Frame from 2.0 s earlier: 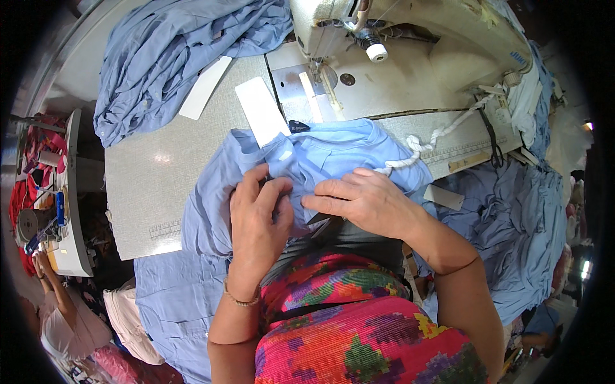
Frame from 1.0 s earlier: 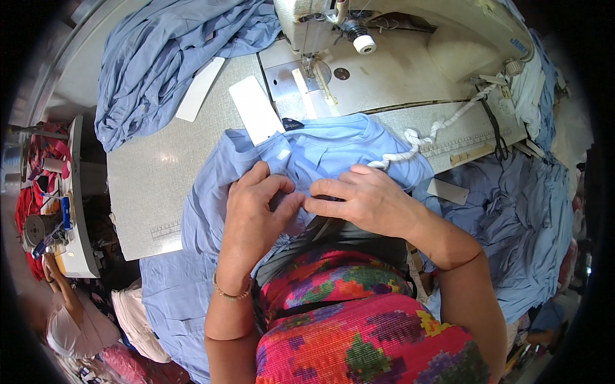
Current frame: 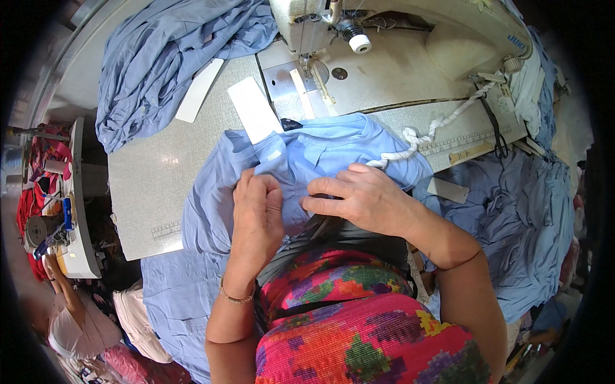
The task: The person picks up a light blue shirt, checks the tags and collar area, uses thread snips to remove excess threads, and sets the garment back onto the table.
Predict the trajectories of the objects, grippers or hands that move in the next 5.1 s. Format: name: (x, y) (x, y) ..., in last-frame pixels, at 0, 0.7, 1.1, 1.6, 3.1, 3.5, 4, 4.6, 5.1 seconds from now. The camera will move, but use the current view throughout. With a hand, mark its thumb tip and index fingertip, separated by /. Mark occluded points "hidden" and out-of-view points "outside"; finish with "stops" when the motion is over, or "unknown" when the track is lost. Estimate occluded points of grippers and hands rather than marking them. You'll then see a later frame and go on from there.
black thread snips: (323, 225) (327, 224) (324, 221) (326, 220) (313, 177) (313, 176) (315, 174) (313, 176) (318, 188)
left hand: (278, 192)/(277, 188) (282, 206)/(281, 192) (283, 209)/(283, 193) (285, 210)/(284, 194) (289, 220)/(295, 202) (291, 221)/(296, 202) (291, 219)/(300, 200) (287, 218)/(292, 205) (289, 220)/(291, 205)
right hand: (332, 209)/(312, 205) (333, 208)/(314, 202) (332, 205)/(312, 199) (333, 204)/(314, 201) (312, 187)/(318, 175) (310, 187)/(317, 175) (315, 186)/(318, 173) (314, 187)/(319, 172) (310, 197)/(309, 187)

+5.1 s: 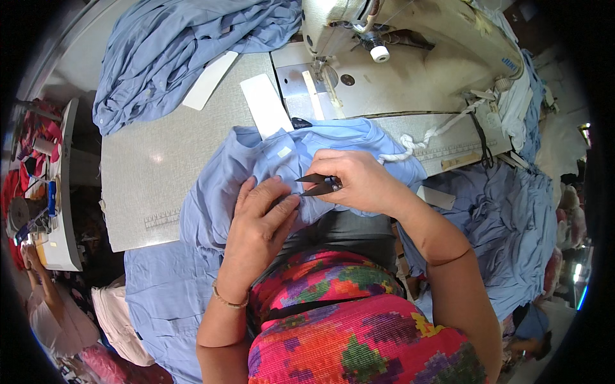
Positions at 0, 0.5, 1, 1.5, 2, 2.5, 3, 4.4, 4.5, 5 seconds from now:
black thread snips: (322, 184) (303, 192) (331, 180) (309, 193) (336, 172) (324, 199) (316, 197) (328, 180) stops
left hand: (291, 215)/(295, 199) (293, 217)/(299, 202) (294, 216)/(299, 200) (293, 216)/(297, 202) (294, 215)/(298, 201) (293, 216)/(298, 202) (293, 217)/(299, 201) (304, 195)/(301, 183) (303, 192)/(300, 183) (278, 199)/(275, 195)
right hand: (314, 192)/(313, 183) (312, 197)/(311, 183) (320, 188)/(321, 178) (314, 196)/(311, 185) (326, 182)/(325, 169) (319, 202)/(314, 191) (318, 201)/(313, 187) (323, 192)/(317, 171) stops

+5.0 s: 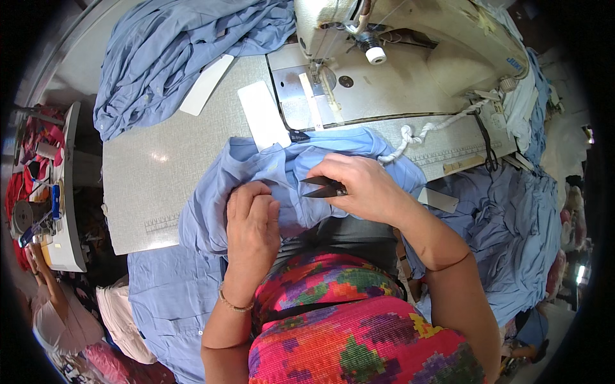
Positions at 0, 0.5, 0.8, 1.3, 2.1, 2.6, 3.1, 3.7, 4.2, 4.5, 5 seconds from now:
light blue shirt with hang tag: (296, 186) (296, 186) (296, 184) (292, 195) (273, 197) (272, 197) (273, 197) (269, 201) (271, 201) (274, 201) (281, 196)
black thread snips: (326, 187) (345, 151) (409, 100) (414, 109) stops
small white sticker: (280, 159) (280, 159) (280, 159) (280, 159) (280, 159) hidden hidden (102, 228) hidden hidden hidden
left hand: (275, 204)/(271, 201) (274, 202)/(272, 193) (275, 202)/(273, 191) (240, 187)/(235, 171) (274, 213)/(256, 197) (279, 211)/(267, 207) (270, 212)/(271, 207) (102, 231)/(103, 228) (114, 236)/(116, 232) (205, 229)/(198, 222) (234, 182)/(233, 164)
right hand: (324, 195)/(314, 177) (338, 149)/(343, 138) (396, 103)/(406, 84) (361, 166)/(366, 157) (277, 203)/(279, 184) (275, 193)/(279, 194) (276, 196)/(282, 194) (274, 189)/(281, 188) (275, 186)/(282, 185) (277, 183)/(282, 181) (317, 169)/(304, 159)

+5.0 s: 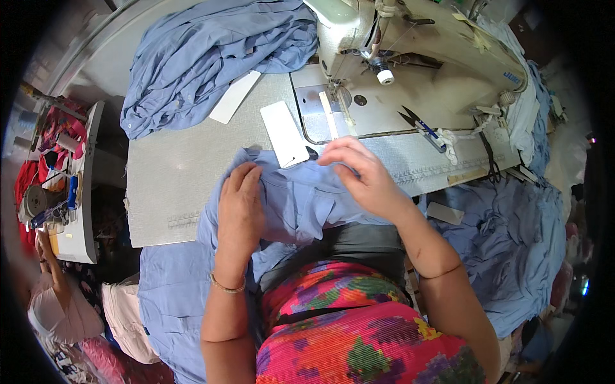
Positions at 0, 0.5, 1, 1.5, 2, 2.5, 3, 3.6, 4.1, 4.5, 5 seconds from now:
light blue shirt with hang tag: (300, 202) (300, 203) (313, 276) (316, 344) (311, 338) (343, 361) outside (306, 181) (295, 176) stops
left hand: (258, 186)/(258, 170) (221, 186)/(210, 172) (208, 307)/(206, 289) (64, 280)/(53, 267) (111, 328)/(95, 297) unknown
right hand: (334, 177)/(323, 168) (375, 181)/(382, 173) (433, 233)/(433, 212) (456, 318)/(460, 286) (481, 260)/(474, 240) unknown

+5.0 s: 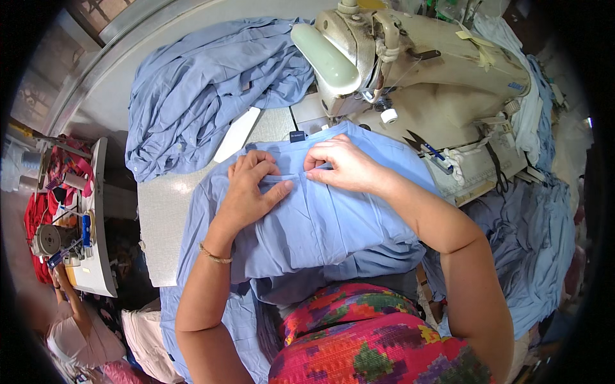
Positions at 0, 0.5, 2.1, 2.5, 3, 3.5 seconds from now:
light blue shirt with hang tag: (306, 211) (306, 211) (306, 220) (305, 218) (307, 241) (197, 344)
left hand: (285, 189)/(275, 178) (285, 186)/(275, 179) (315, 315)/(309, 291) (255, 275)/(239, 255) (228, 310)/(242, 285) (140, 372)/(133, 329)
right hand: (310, 178)/(312, 171) (312, 177)/(308, 171) (316, 171)/(301, 176) (319, 156)/(295, 150) (397, 277)/(388, 270) (320, 287)/(288, 277)

